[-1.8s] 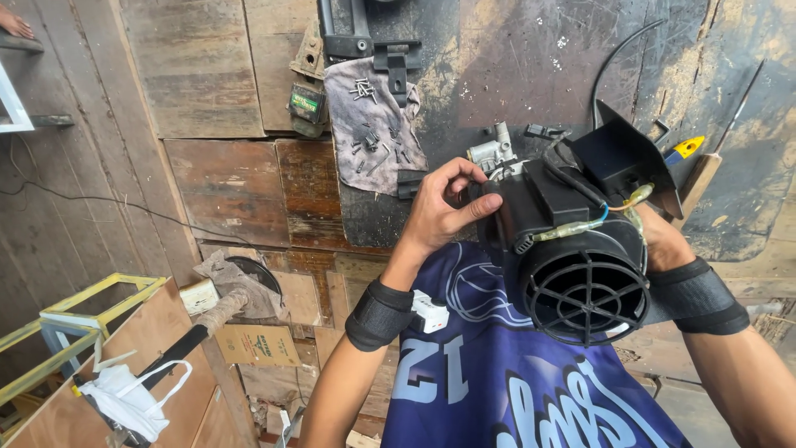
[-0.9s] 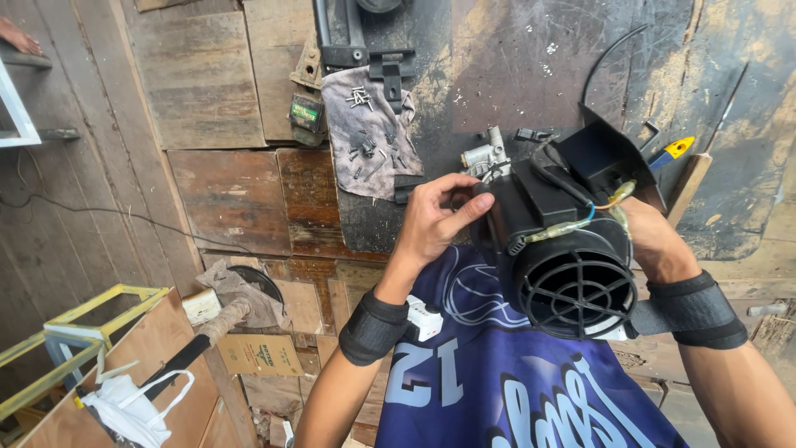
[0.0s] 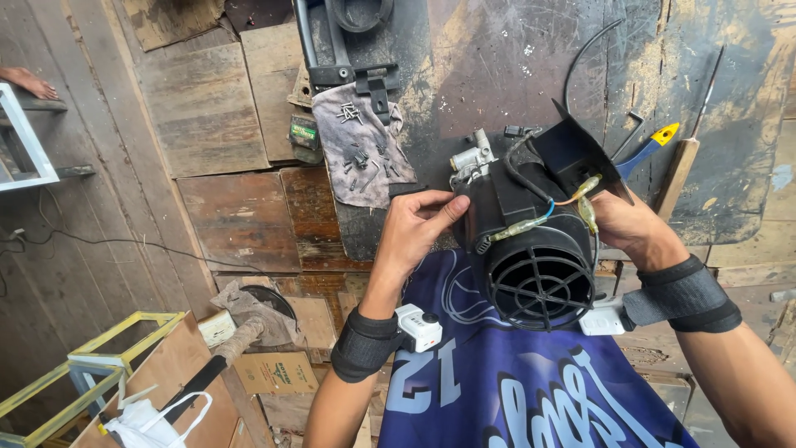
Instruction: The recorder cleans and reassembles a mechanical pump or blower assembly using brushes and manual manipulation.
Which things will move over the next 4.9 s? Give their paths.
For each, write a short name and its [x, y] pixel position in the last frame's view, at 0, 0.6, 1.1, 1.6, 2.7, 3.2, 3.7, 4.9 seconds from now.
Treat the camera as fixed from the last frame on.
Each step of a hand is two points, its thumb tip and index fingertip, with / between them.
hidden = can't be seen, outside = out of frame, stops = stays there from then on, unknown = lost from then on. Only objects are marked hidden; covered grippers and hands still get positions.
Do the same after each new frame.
black motor and metal pump assembly: [529, 224] [527, 217] [518, 211] [513, 203] [502, 215] [503, 201] [506, 212] [497, 210]
left hand: [465, 202]/[457, 197] [460, 195]/[461, 198] [453, 189]/[460, 181] [450, 191]/[459, 186] [463, 221]/[455, 175] [464, 224]/[458, 183] [515, 271]/[482, 186] [497, 250]/[472, 198]
right hand: [568, 196]/[561, 185] [566, 199]/[553, 195] [565, 197]/[549, 185] [558, 195]/[539, 179] [556, 210]/[536, 181] [543, 202]/[526, 185] [520, 277]/[518, 188] [511, 267]/[515, 188]

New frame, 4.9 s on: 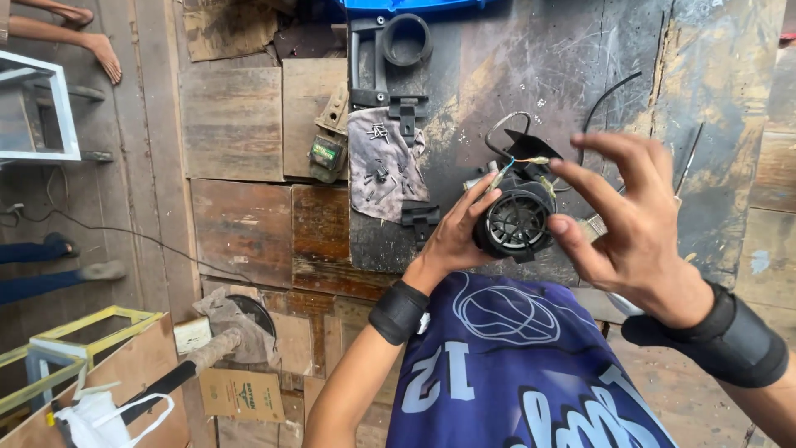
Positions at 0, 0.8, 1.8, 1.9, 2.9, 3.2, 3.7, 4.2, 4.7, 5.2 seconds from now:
black motor and metal pump assembly: [515, 209] [504, 214] [519, 215] [519, 212] [522, 206] [525, 211] stops
wooden-handled metal file: [683, 178] [667, 199] [670, 191] stops
left hand: [508, 252]/[497, 189] [516, 273]/[489, 174] [521, 267]/[505, 169] [512, 273]/[498, 170] [489, 246]/[486, 174] [505, 282]/[495, 233] [493, 262]/[494, 241] [492, 255]/[506, 239] [484, 256]/[473, 250] [484, 252]/[472, 243]
right hand: [538, 227]/[547, 163] [635, 208]/[659, 208] [547, 255]/[553, 173] [536, 264]/[527, 178] [540, 259]/[534, 176] [545, 266]/[535, 179] [551, 269]/[536, 179] [554, 274]/[540, 184] [554, 272]/[539, 182] [553, 267]/[538, 182]

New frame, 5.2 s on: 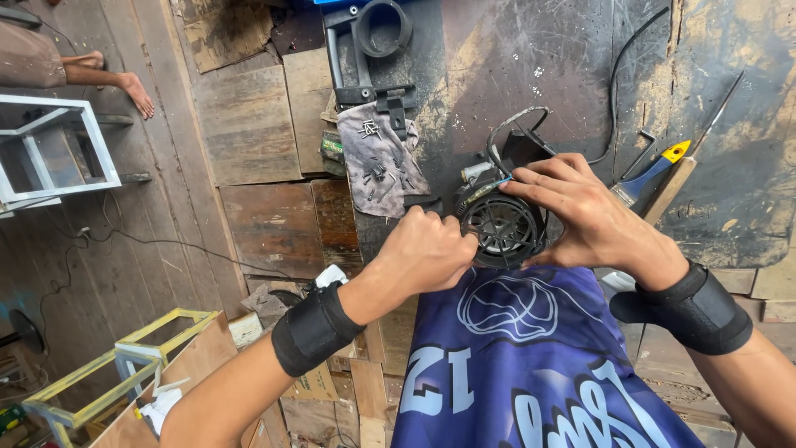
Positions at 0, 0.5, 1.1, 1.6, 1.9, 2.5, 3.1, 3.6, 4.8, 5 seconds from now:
black motor and metal pump assembly: [501, 215] [499, 213] [496, 212] [502, 202] [493, 203] [527, 193] [570, 186] [468, 215] [495, 215] [485, 210]
left hand: [463, 257]/[449, 249] [471, 267]/[462, 226] [476, 252]/[465, 185] [512, 252]/[486, 173] [518, 238]/[503, 172] [492, 231]/[458, 159] [509, 216]/[484, 170] [406, 222]/[414, 196] [535, 299]/[549, 284] [554, 265]/[548, 223]
right hand: [532, 269]/[504, 186] [529, 262]/[500, 184] [528, 252]/[500, 184] [502, 265]/[496, 171] [483, 231]/[491, 180] [550, 223]/[564, 154] [602, 218]/[643, 140] [492, 240]/[516, 170] [508, 248]/[514, 191] [516, 236]/[526, 195]

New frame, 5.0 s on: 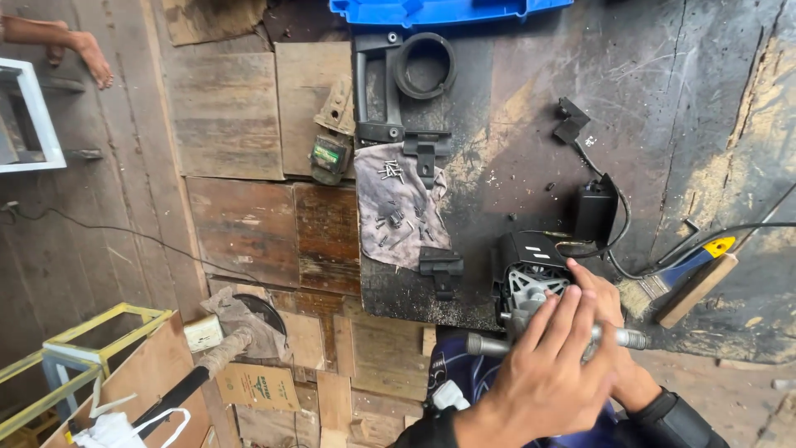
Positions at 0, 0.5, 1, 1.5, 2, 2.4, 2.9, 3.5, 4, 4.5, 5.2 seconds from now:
black motor and metal pump assembly: [532, 286] [537, 293] [539, 295] [550, 292] [567, 314] [536, 305] [538, 295] [517, 304] [528, 318] [532, 315] [542, 313]
left hand: [625, 390]/[624, 342] [595, 378]/[581, 345] [589, 365]/[583, 328] [590, 345]/[577, 313] [583, 352]/[575, 305] [470, 327]/[474, 297] [490, 342]/[492, 319] [489, 319]/[497, 237] [510, 331]/[519, 258] [516, 334]/[523, 264] [515, 327]/[517, 266]
right hand: [553, 309]/[570, 266] [548, 326]/[547, 298] [541, 318]/[549, 275] [537, 321]/[541, 275] [532, 325]/[545, 264] [531, 316]/[540, 257] [587, 342]/[603, 286] [531, 360]/[558, 301] [525, 383]/[534, 318] [534, 384]/[549, 323] [522, 355]/[577, 299]

